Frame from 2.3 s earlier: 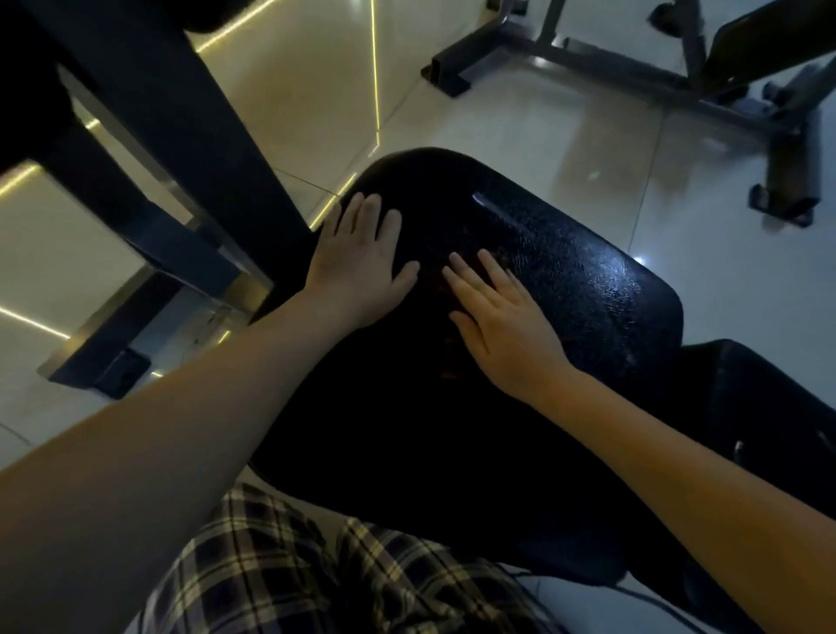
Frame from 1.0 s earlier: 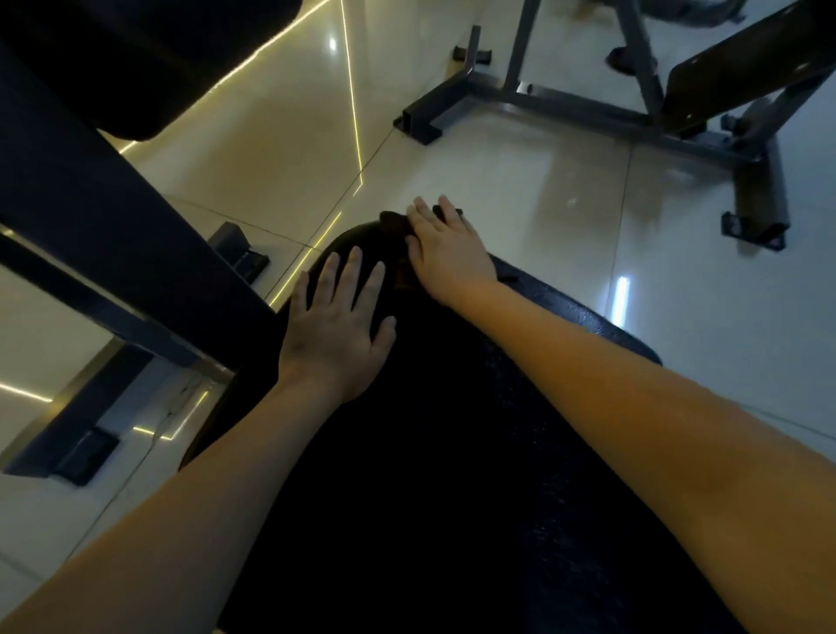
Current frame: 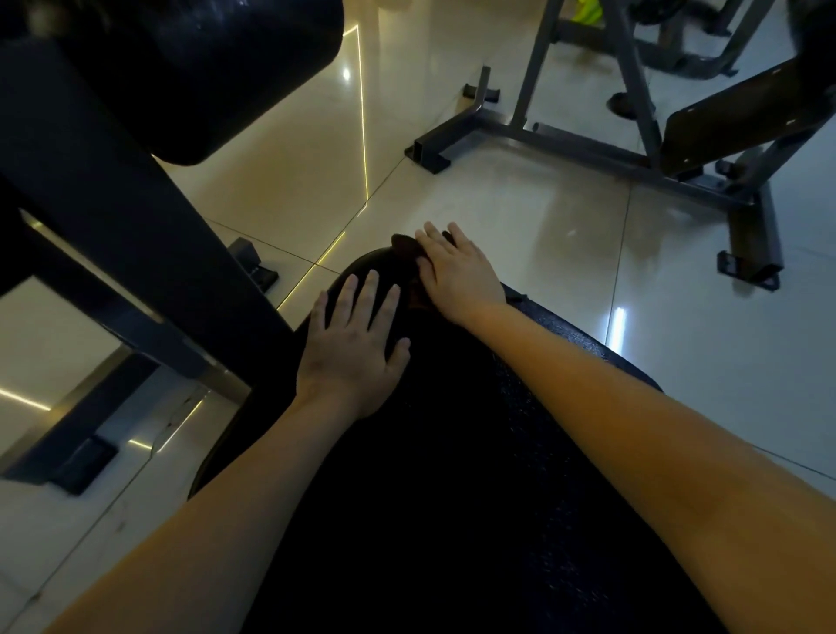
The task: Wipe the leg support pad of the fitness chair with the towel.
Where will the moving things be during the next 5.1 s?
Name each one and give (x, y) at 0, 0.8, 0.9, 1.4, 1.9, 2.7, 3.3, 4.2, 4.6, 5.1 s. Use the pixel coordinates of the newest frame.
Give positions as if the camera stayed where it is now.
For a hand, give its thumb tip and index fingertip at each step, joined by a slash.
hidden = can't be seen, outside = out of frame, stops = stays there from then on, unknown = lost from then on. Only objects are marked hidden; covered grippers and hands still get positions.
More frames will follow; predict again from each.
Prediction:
dark reddish-brown towel: (428, 264) (440, 281) (441, 280) (483, 425) (430, 283) (447, 283) (535, 459) (494, 418) (440, 274) (588, 466)
left hand: (407, 328)/(393, 276) (407, 331)/(392, 277) (407, 328)/(392, 277) (409, 332)/(393, 279) (402, 328)/(392, 281) (400, 326)/(392, 276) (400, 326)/(391, 277) (401, 326)/(390, 276) (401, 328)/(393, 277) (444, 338)/(410, 289)
right hand: (418, 255)/(420, 228) (418, 278)/(433, 244) (418, 273)/(432, 240) (457, 432)/(448, 368) (413, 278)/(421, 242) (432, 272)/(441, 241) (510, 465)/(504, 408) (477, 428)/(481, 370) (423, 269)/(435, 237) (573, 478)/(567, 413)

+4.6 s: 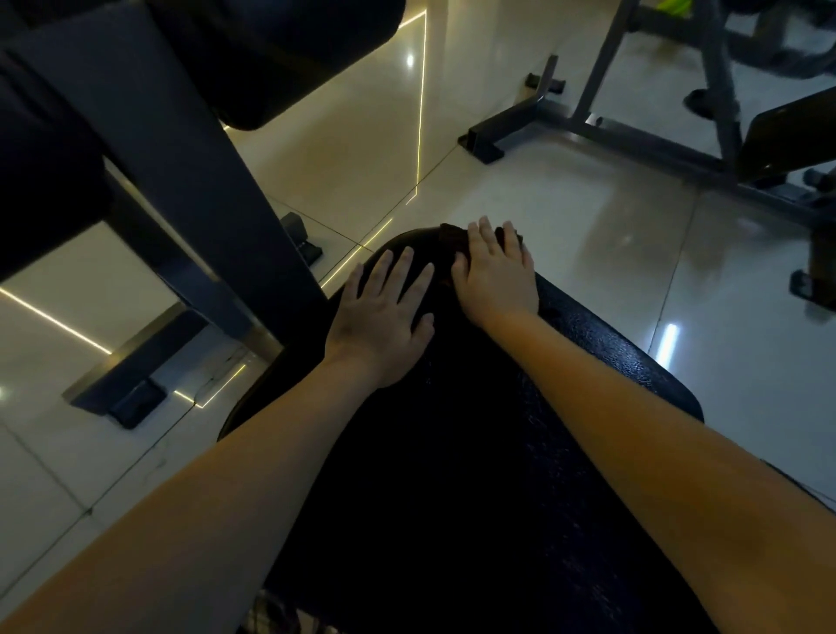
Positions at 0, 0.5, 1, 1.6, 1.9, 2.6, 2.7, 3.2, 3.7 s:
dark reddish-brown towel: (475, 259) (604, 466) (558, 317) (608, 439) (580, 331) (655, 381) (654, 376) (651, 534) (662, 428)
left hand: (430, 307)/(428, 256) (472, 322)/(443, 270) (535, 339)/(523, 282) (536, 339)/(523, 281) (538, 336)/(525, 285) (584, 414)/(572, 343) (583, 423)/(570, 344) (575, 444)/(572, 356) (552, 489)/(567, 384)
right hand: (459, 252)/(475, 221) (587, 475)/(590, 411) (542, 308)/(549, 270) (587, 438)/(578, 383) (572, 326)/(578, 290) (659, 371)/(672, 344) (663, 365)/(664, 344) (625, 533)/(644, 479) (657, 423)/(672, 382)

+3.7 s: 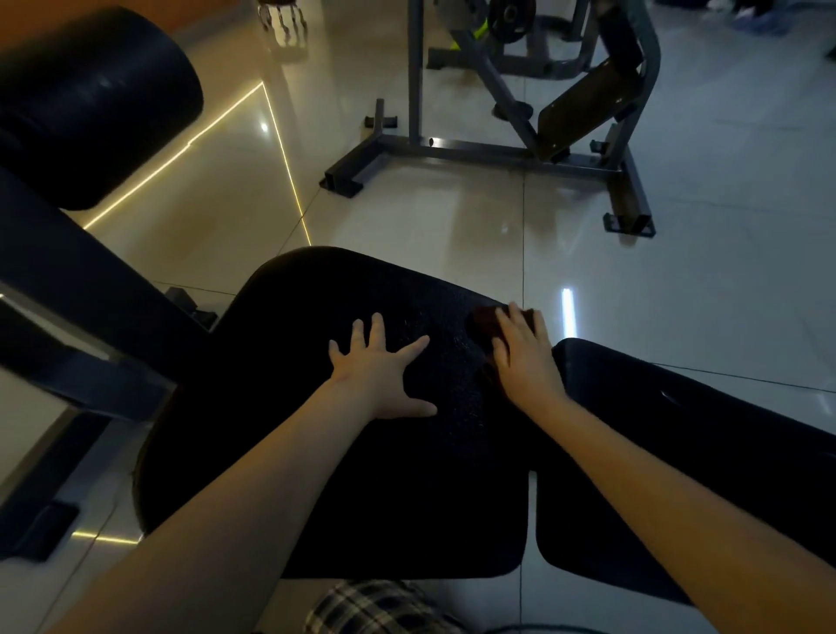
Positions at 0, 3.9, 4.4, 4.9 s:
dark reddish-brown towel: (503, 340) (491, 512) (451, 480) (415, 450)
right hand: (496, 336)/(499, 306) (517, 542)/(454, 555) unknown

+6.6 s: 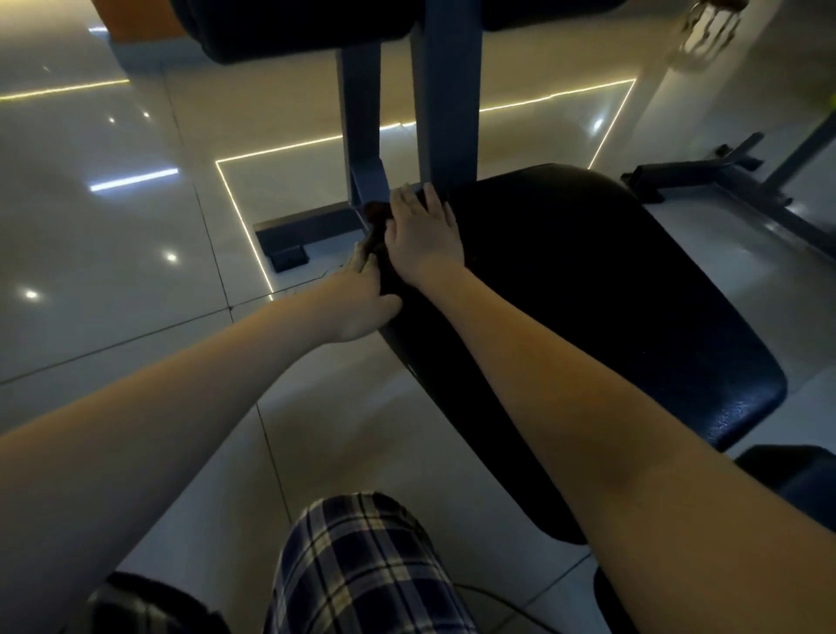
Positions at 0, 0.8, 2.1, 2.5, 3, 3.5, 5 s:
dark reddish-brown towel: (398, 229) (505, 202) (582, 314) (615, 229) (620, 270) (703, 344) (357, 251)
left hand: (397, 304)/(375, 244) (466, 259)/(444, 213) (482, 261)/(470, 220) (482, 259)/(471, 216) (479, 267)/(469, 221) (485, 263)/(466, 221) (340, 289)/(341, 224)
right hand: (389, 221)/(394, 190) (481, 195)/(491, 174) (560, 320)/(556, 275) (598, 221)/(607, 197) (594, 262)/(605, 230) (679, 332)/(700, 305) (344, 234)/(354, 250)

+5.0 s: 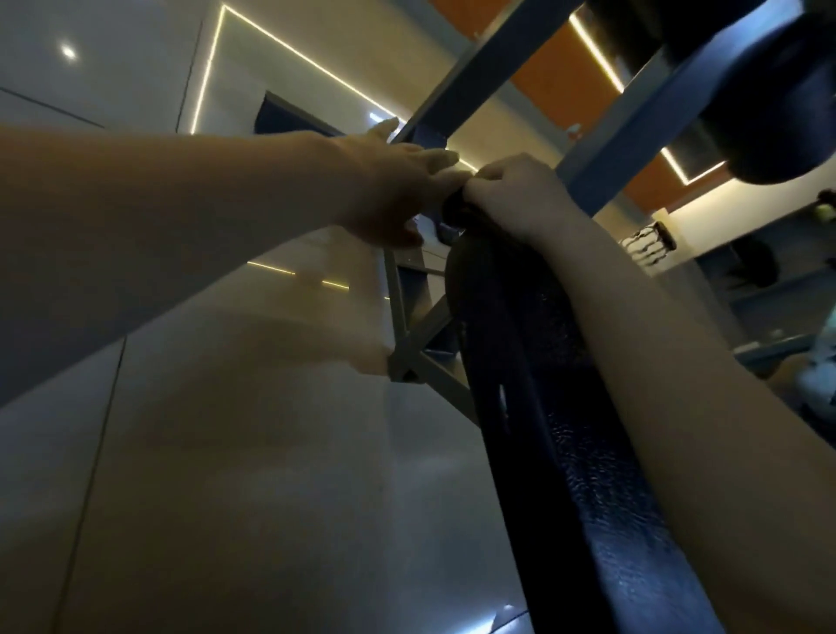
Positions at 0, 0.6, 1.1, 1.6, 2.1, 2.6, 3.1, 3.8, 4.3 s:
dark reddish-brown towel: (468, 209) (491, 366) (561, 378) (517, 341) (507, 294) (473, 304) (471, 365) (460, 284) (544, 486)
right hand: (468, 180)/(468, 207) (467, 402)/(462, 391) (518, 396)/(520, 256) (557, 404)/(546, 324) (556, 403)/(550, 325) (549, 391)/(541, 318) (553, 396)/(537, 321) (557, 397)/(544, 321) (554, 394)/(537, 320)

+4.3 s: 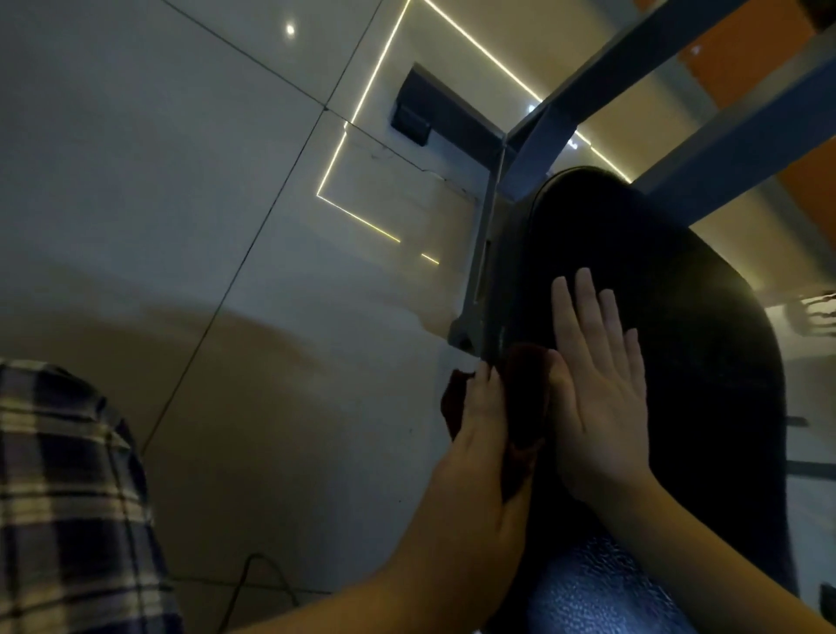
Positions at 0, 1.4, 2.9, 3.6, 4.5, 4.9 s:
dark reddish-brown towel: (503, 408) (488, 401) (481, 407) (500, 256) (507, 385) (482, 468)
left hand: (544, 445)/(499, 341) (527, 453)/(513, 348) (516, 430)/(518, 379) (524, 300)/(522, 252) (542, 422)/(502, 325) (486, 527)/(494, 428)
right hand: (552, 344)/(560, 275) (553, 344)/(563, 273) (554, 350)/(565, 278) (551, 343)/(566, 274) (569, 480)/(592, 413) (576, 500)/(601, 430)

